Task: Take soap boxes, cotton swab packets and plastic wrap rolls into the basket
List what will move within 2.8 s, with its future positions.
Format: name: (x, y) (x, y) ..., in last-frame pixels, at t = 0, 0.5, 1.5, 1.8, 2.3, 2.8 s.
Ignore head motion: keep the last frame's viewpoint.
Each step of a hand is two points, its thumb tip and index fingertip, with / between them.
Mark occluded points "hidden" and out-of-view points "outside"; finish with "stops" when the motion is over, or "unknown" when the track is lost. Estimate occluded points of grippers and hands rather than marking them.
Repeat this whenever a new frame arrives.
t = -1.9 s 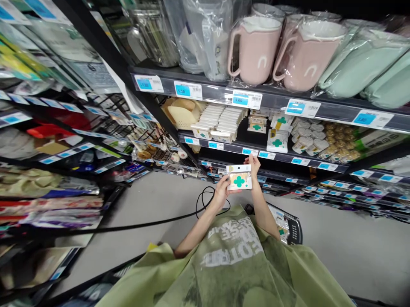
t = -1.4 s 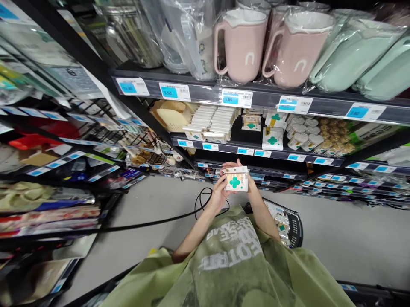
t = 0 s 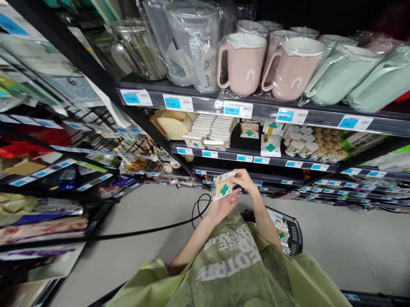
cotton swab packet with green clover logo: (224, 186) (229, 179) (235, 189) (239, 178) (252, 138) (253, 130)
left hand: (228, 187)/(234, 185) (215, 181)/(225, 179) (230, 195)/(229, 190) (229, 195)/(231, 191) (226, 197)/(230, 194) (222, 198)/(226, 195)
right hand: (228, 179)/(231, 179) (233, 172)/(238, 174) (237, 187)/(240, 187) (244, 175)/(241, 176) (258, 140)/(251, 140) (253, 135)/(248, 135)

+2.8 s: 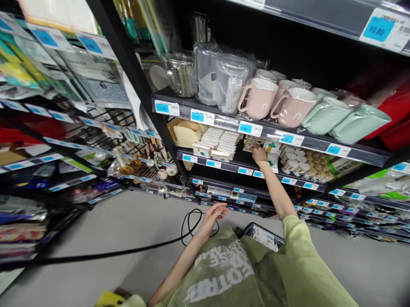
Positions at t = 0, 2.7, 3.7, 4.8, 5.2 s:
cotton swab packet with green clover logo: hidden (259, 246) (260, 225) (252, 223) (251, 224)
left hand: (224, 207)/(226, 205) (227, 255)/(221, 264) (256, 244)/(252, 225) (244, 222)/(246, 225) (243, 224)/(241, 222)
right hand: (254, 151)/(249, 151) (253, 242)/(265, 244) (263, 220)/(260, 217) (262, 224)/(256, 229) (262, 224)/(256, 228)

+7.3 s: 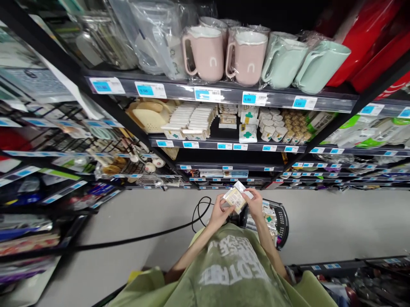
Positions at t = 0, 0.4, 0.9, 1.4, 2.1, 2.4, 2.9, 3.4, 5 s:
cotton swab packet with green clover logo: (236, 198) (238, 197) (238, 197) (229, 195) (243, 193) (244, 193) (235, 195) (229, 147) (232, 121)
left hand: (235, 205)/(227, 197) (233, 206)/(227, 193) (230, 203)/(232, 200) (228, 194)/(224, 193) (235, 197)/(230, 201) (236, 195)/(233, 200) (226, 193)/(226, 198) (219, 195)/(221, 197) (175, 200)/(182, 200)
right hand: (243, 192)/(244, 191) (245, 192)/(247, 191) (244, 191)/(245, 190) (240, 192)/(243, 183) (247, 187)/(243, 191) (249, 186)/(244, 189) (238, 191)/(240, 196) (238, 145)/(234, 144) (230, 122)/(231, 117)

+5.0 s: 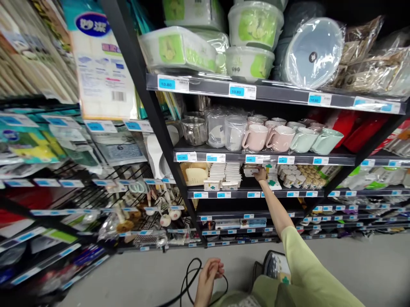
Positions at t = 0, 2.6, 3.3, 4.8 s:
cotton swab packet with green clover logo: hidden hidden (295, 273) (287, 243)
left hand: (217, 261)/(219, 262) outside (287, 273)/(280, 274) (281, 244)/(279, 246)

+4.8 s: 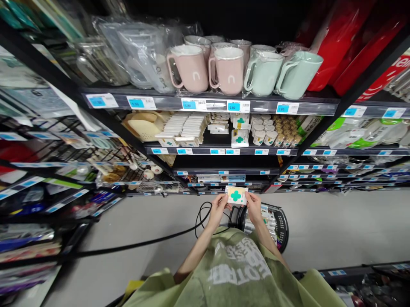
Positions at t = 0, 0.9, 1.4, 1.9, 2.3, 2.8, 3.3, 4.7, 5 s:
cotton swab packet with green clover logo: (236, 195) (230, 196) (237, 199) (236, 202) (236, 203) (237, 205) (237, 204) (202, 201) (195, 202)
left hand: (228, 195)/(229, 197) (228, 199)/(228, 195) (229, 203)/(230, 203) (228, 205)/(230, 204) (228, 207)/(227, 204) (228, 211)/(228, 206) (230, 212)/(235, 209) (204, 198)/(205, 199) (199, 204)/(201, 204)
right hand: (246, 192)/(242, 194) (234, 199)/(237, 191) (246, 191)/(241, 196) (247, 191)/(243, 200) (246, 192)/(242, 199) (248, 193)/(244, 201) (246, 193)/(242, 200) (212, 200)/(214, 196) (202, 209)/(204, 205)

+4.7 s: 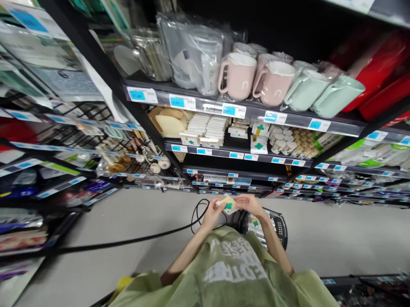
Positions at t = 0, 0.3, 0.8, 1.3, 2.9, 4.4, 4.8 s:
cotton swab packet with green clover logo: (227, 206) (223, 206) (230, 157) (240, 140) (237, 132) stops
left hand: (227, 202)/(224, 202) (222, 208)/(221, 207) (204, 200)/(207, 200) (202, 201)/(205, 202) (219, 204)/(219, 206) (244, 245)/(245, 248) (248, 239)/(249, 243)
right hand: (236, 205)/(235, 200) (228, 214)/(227, 209) (235, 161)/(233, 162) (242, 145)/(240, 147) (257, 179)/(257, 177) unknown

